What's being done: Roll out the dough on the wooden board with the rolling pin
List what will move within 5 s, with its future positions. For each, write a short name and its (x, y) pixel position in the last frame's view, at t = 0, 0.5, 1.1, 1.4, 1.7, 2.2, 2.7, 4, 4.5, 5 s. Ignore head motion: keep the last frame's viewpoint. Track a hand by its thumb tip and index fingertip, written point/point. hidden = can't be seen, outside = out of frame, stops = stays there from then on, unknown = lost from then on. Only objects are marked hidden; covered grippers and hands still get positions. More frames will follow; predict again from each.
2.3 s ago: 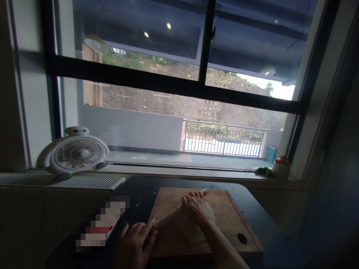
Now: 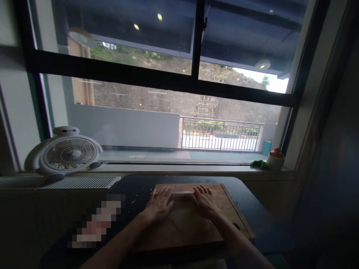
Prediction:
wooden rolling pin with red and white label: (183, 197) (184, 188) (184, 196) (185, 188) (183, 197) (181, 201) (181, 213) (180, 212) (181, 204) (180, 210)
left hand: (172, 202)/(172, 189) (178, 182)/(176, 185) (175, 199)/(175, 189) (179, 184)/(177, 184) (174, 202)/(177, 194) (181, 185)/(180, 186) (179, 203)/(178, 200) (179, 202)/(179, 199) (179, 189)/(177, 189) (180, 203)/(178, 200)
right hand: (192, 196)/(193, 189) (192, 182)/(193, 186) (194, 196)/(194, 189) (191, 184)/(192, 188) (197, 199)/(194, 196) (191, 183)/(192, 187) (191, 199)/(190, 198) (195, 194)/(193, 192) (195, 184)/(193, 184) (193, 199)/(192, 201)

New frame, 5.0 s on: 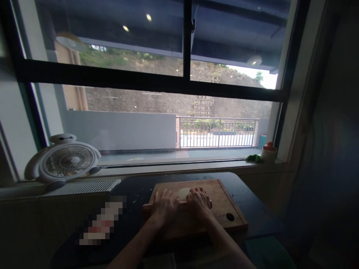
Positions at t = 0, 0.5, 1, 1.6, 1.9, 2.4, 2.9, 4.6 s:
wooden rolling pin with red and white label: (179, 205) (181, 201) (180, 206) (180, 203) (179, 208) (181, 199) (182, 208) (192, 197)
left hand: (178, 199)/(177, 197) (178, 186)/(176, 188) (179, 199)/(177, 197) (179, 194)/(177, 191) (179, 203)/(177, 197) (181, 189)/(178, 190) (180, 204)/(179, 201) (192, 190)/(190, 186)
right hand: (190, 195)/(190, 197) (192, 184)/(191, 185) (191, 196)/(191, 197) (191, 189)/(191, 191) (191, 197)/(192, 202) (192, 187)/(193, 190) (190, 201)/(192, 204) (207, 187)/(208, 194)

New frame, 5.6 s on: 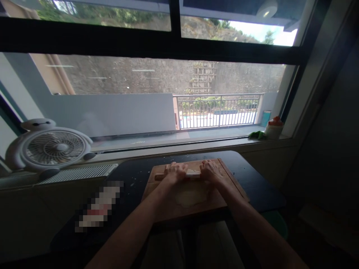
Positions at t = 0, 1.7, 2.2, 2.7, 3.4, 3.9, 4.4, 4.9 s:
wooden rolling pin with red and white label: (189, 177) (186, 176) (187, 187) (188, 176) (186, 170) (183, 170) (183, 169) (183, 172)
right hand: (203, 164)/(203, 165) (197, 167)/(199, 171) (205, 192)/(202, 181) (198, 167)/(199, 171) (195, 159)/(195, 163) (194, 162)/(193, 163) (193, 163)/(192, 162) (194, 166)/(191, 164)

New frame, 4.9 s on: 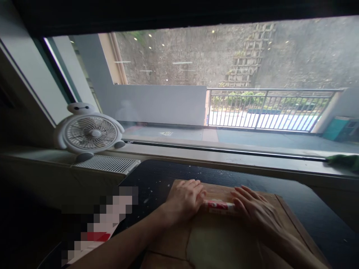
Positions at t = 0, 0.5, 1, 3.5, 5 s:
wooden rolling pin with red and white label: (217, 208) (216, 213) (218, 219) (253, 233) (236, 221)
left hand: (205, 194)/(204, 189) (203, 206)/(203, 194) (196, 221)/(201, 202) unknown
right hand: (238, 203)/(231, 195) (243, 216)/(234, 205) (248, 230)/(237, 209) (276, 260)/(275, 249) (261, 250)/(258, 225)

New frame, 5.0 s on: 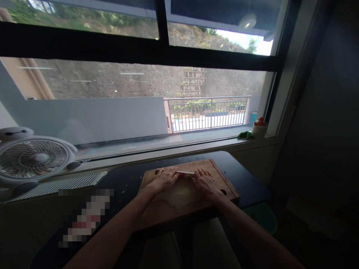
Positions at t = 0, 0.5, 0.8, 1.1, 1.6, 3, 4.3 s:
wooden rolling pin with red and white label: (183, 174) (185, 173) (182, 182) (182, 175) (182, 184) (183, 193) (182, 185)
left hand: (178, 175)/(179, 169) (181, 173)/(182, 172) (176, 184)/(178, 178) (181, 174)/(180, 173) (180, 186)/(181, 179) (181, 193)/(182, 186) (177, 178)/(174, 183)
right hand: (193, 179)/(194, 172) (195, 172)/(196, 171) (197, 179)/(195, 177) (192, 167)/(194, 172) (195, 175)/(195, 178) (201, 185)/(196, 180) (192, 173)/(193, 179)

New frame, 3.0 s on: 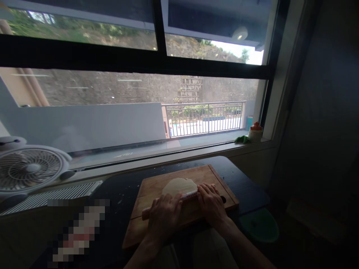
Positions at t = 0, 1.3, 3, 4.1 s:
wooden rolling pin with red and white label: (183, 200) (181, 192) (180, 194) (176, 217)
left hand: (180, 201)/(182, 193) (176, 185)/(173, 190) (171, 188)/(167, 196) (164, 234)/(166, 219)
right hand: (200, 192)/(196, 187) (191, 180)/(192, 185) (187, 180)/(189, 184) (187, 205)/(185, 193)

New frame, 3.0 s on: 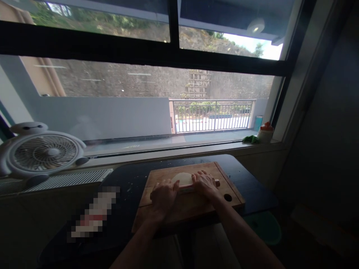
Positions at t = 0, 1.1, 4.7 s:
wooden rolling pin with red and white label: (186, 189) (183, 210) (151, 206)
left hand: (178, 182)/(174, 189) (170, 225)/(173, 211) unknown
right hand: (194, 175)/(195, 180) (194, 200)/(191, 188) (165, 181)/(161, 177)

